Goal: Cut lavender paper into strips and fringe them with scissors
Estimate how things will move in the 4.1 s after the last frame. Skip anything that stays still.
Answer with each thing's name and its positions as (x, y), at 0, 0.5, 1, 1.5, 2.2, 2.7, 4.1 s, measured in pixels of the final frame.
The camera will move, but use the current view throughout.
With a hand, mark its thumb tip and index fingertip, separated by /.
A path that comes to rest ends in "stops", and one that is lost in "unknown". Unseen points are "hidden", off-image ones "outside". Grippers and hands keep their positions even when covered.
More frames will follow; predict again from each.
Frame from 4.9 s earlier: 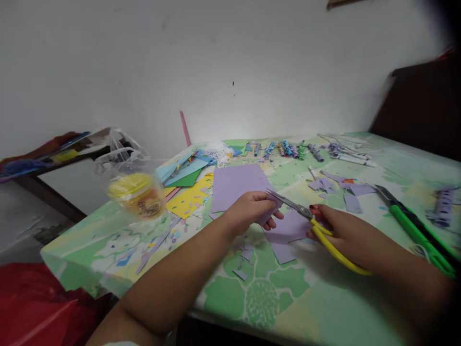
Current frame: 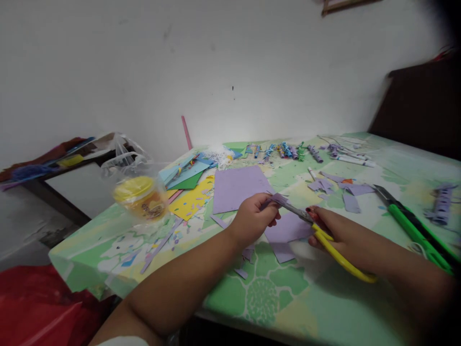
left hand: (280, 205)/(279, 210) (282, 204)/(279, 213) (273, 197)/(275, 202) (280, 207)/(282, 213) stops

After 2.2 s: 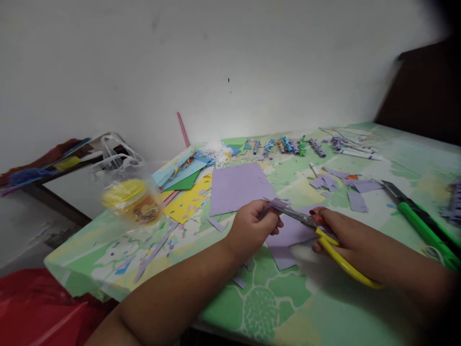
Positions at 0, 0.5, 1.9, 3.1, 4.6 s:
right hand: (309, 241)/(311, 227) (311, 235)/(313, 223) (311, 239)/(316, 233) (312, 240)/(317, 235) (312, 244)/(313, 235)

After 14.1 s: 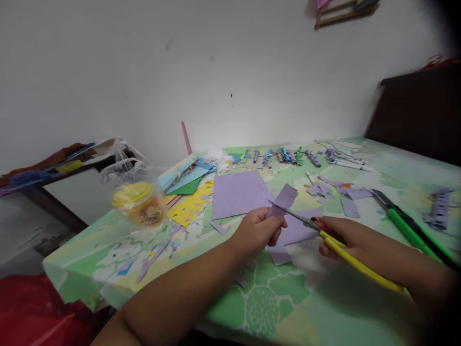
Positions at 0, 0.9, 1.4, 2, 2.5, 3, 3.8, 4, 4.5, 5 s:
right hand: (313, 246)/(315, 243) (311, 249)/(311, 243) (314, 251)/(311, 247) (313, 251)/(312, 248) (312, 248)/(311, 244) (312, 250)/(312, 242) (311, 246)/(316, 242) (311, 244)/(317, 241) (310, 250)/(308, 236) (309, 247)/(314, 241)

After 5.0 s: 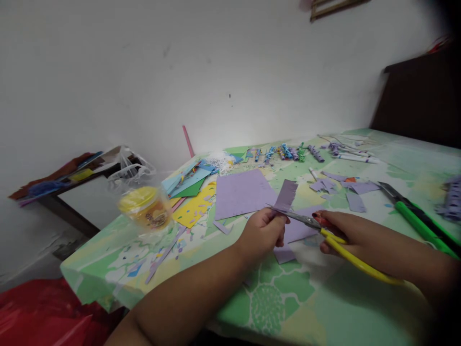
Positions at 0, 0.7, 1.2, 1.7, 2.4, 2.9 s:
lavender paper strip: (285, 197) (283, 197) (288, 203) (287, 198) (288, 211) (292, 204)
left hand: (283, 215)/(287, 224) (285, 219)/(288, 228) (289, 218)/(289, 230) (291, 221)/(285, 230) (281, 214)/(282, 218) (287, 214)/(287, 222)
right hand: (313, 243)/(319, 238) (315, 242)/(318, 233) (317, 247)/(312, 231) (317, 246)/(314, 238) (320, 245)/(321, 239) (319, 242)/(316, 231)

